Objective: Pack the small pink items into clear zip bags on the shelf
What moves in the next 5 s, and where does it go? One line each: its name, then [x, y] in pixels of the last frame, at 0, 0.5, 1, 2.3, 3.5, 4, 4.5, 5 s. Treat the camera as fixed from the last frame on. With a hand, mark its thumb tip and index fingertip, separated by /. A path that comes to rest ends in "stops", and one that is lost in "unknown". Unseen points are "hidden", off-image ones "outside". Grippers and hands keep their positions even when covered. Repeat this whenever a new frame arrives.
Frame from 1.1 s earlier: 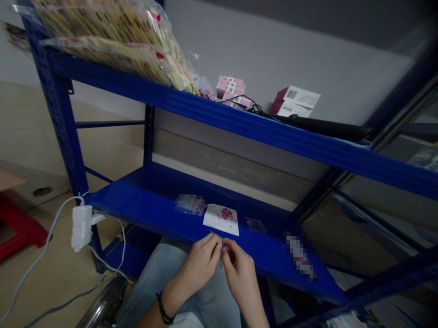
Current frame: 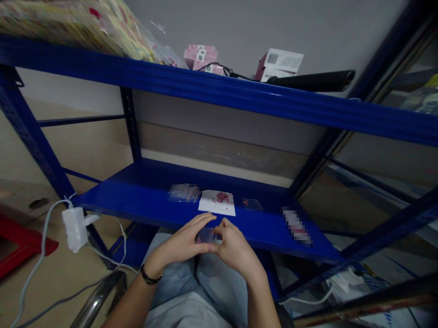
clear zip bag: [206, 236] [203, 234] [223, 226] [194, 194] [193, 192] [194, 192] hidden hidden
clear zip bag: [252, 204] [252, 204] [252, 204] [252, 204] [251, 202] [251, 200] [220, 215] [212, 216]
left hand: [213, 244]/[217, 221] [210, 246]/[210, 223] [224, 230]/[226, 224] [200, 201]/[200, 187] [195, 193]/[197, 187] [197, 187]/[197, 176] [224, 218]/[228, 217] [213, 218]/[217, 221]
right hand: [209, 243]/[208, 238] [208, 234]/[207, 234] [230, 217]/[225, 214] [220, 185]/[221, 190] [258, 197]/[260, 197] [257, 200]/[259, 203] [225, 216]/[222, 218] [215, 221]/[214, 220]

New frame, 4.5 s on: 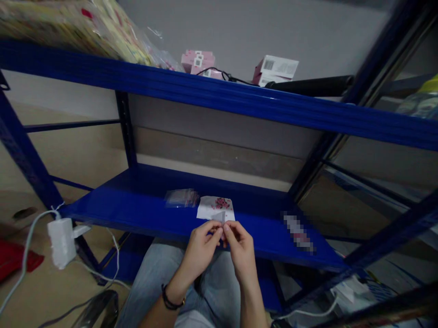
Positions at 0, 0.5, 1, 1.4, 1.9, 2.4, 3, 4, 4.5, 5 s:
clear zip bag: [220, 225] [212, 226] [208, 233] [204, 234] [206, 230] [212, 237] [214, 250] [230, 231] [216, 227] [168, 182]
left hand: [224, 228]/[228, 227] [213, 229]/[217, 231] [212, 232]/[216, 238] [210, 240]/[216, 250] [209, 240]/[218, 243] [209, 239]/[210, 247] [210, 246]/[213, 245] [228, 239]/[229, 230] [218, 241]/[222, 224] [175, 185]/[173, 179]
right hand: [225, 225]/[223, 227] [215, 231]/[213, 230] [213, 237]/[208, 234] [212, 243]/[207, 245] [215, 238]/[210, 247] [215, 239]/[216, 238] [212, 255]/[209, 252] [235, 225]/[230, 222] [233, 235]/[230, 227] [237, 185]/[235, 190]

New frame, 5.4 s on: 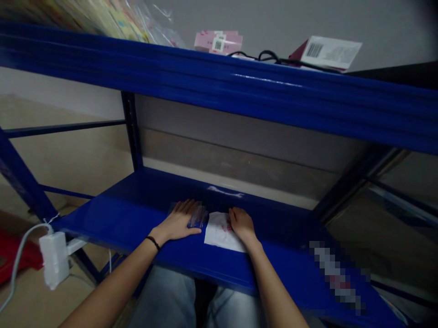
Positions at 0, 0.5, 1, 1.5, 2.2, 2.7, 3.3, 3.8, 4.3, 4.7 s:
clear zip bag: [197, 216] [197, 215] [197, 218] [194, 218] [209, 240] [207, 246] [206, 246] [207, 242] stops
left hand: [199, 232]/[200, 204] [197, 233]/[203, 203] [193, 239]/[198, 206] [189, 241]/[197, 214] [213, 240]/[214, 223] [212, 240]/[215, 227] [209, 238]/[213, 227] [213, 241]/[217, 230] [215, 244]/[218, 232] [218, 248]/[220, 234]
right hand: [230, 209]/[230, 216] [226, 221]/[221, 220] [227, 216]/[225, 219] [253, 220]/[249, 218] [244, 236]/[239, 235] [265, 245]/[259, 239] [259, 244]/[252, 241] [258, 242]/[252, 240] [243, 237]/[238, 236] [243, 231]/[238, 231]

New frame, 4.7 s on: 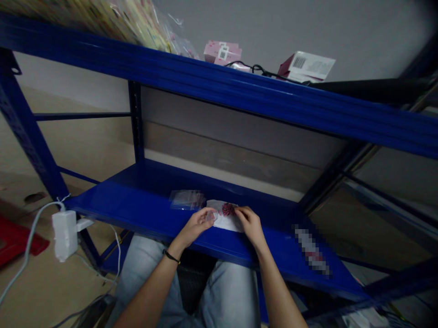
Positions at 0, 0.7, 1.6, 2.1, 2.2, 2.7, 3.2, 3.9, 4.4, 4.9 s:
right hand: [236, 211]/[232, 212] [242, 216]/[239, 213] [235, 214]/[233, 215] [223, 208]/[220, 210] [221, 208]/[217, 209] [239, 215]/[233, 213] [235, 213]/[232, 213] stops

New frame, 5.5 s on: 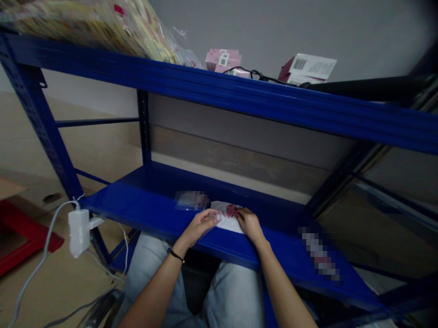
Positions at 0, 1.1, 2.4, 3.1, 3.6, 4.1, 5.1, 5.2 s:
clear zip bag: [211, 220] [209, 221] [214, 225] [213, 228] [213, 232] [267, 221] [272, 228] [272, 228]
clear zip bag: hidden hidden hidden hidden hidden [197, 200] [205, 215] [205, 214]
left hand: [217, 220]/[219, 214] [215, 216]/[218, 212] [215, 213]/[214, 217] [217, 216]/[216, 220] [216, 224]/[215, 229] [196, 205]/[195, 187] [213, 212]/[215, 204] [213, 211]/[215, 203]
right hand: [238, 213]/[235, 213] [244, 212]/[240, 213] [223, 215]/[225, 221] [221, 219]/[223, 223] [215, 225]/[219, 229] [277, 221]/[276, 220] [228, 215]/[224, 214] [228, 215]/[223, 214]

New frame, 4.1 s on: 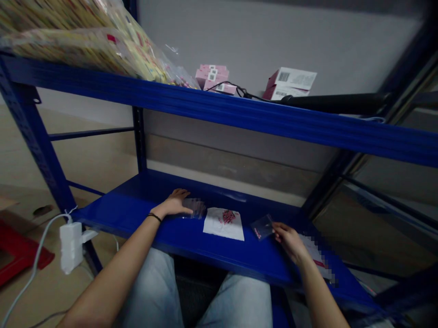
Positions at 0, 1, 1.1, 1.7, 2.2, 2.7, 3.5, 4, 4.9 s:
clear zip bag: [192, 208] [200, 223] [200, 222] [202, 224] [201, 225] stops
left hand: [192, 213]/[191, 195] [208, 221]/[210, 211] [208, 219]/[210, 211] [208, 219]/[211, 214] [205, 221]/[210, 215] [204, 221]/[209, 215] [208, 224]/[212, 218] [199, 216]/[208, 214] [203, 220]/[211, 215]
right hand: [272, 226]/[271, 226] [224, 223]/[220, 221] [224, 222]/[219, 221] [225, 222]/[221, 220] [227, 224]/[222, 220] [225, 224]/[221, 224] [213, 214]/[210, 217] [220, 219]/[219, 221] [234, 213]/[229, 211]

